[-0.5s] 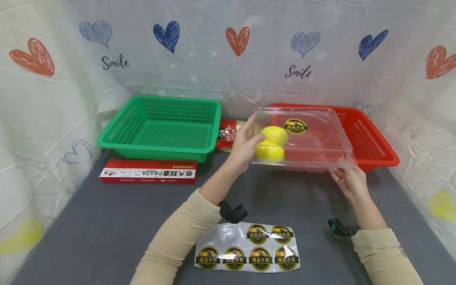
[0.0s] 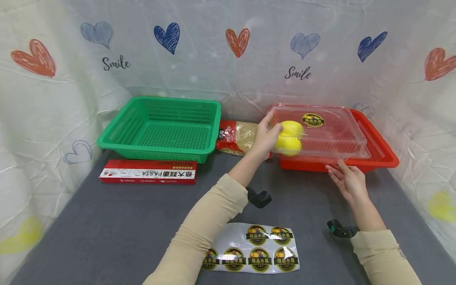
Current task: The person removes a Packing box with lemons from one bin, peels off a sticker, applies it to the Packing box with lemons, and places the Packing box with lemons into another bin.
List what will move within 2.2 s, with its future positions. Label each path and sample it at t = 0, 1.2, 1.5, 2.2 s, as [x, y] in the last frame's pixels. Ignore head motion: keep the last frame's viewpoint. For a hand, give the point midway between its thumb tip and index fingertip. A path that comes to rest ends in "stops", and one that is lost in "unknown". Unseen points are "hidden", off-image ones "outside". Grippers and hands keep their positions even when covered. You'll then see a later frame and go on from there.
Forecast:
left hand: [277, 116] [289, 121] [292, 124] [298, 127]

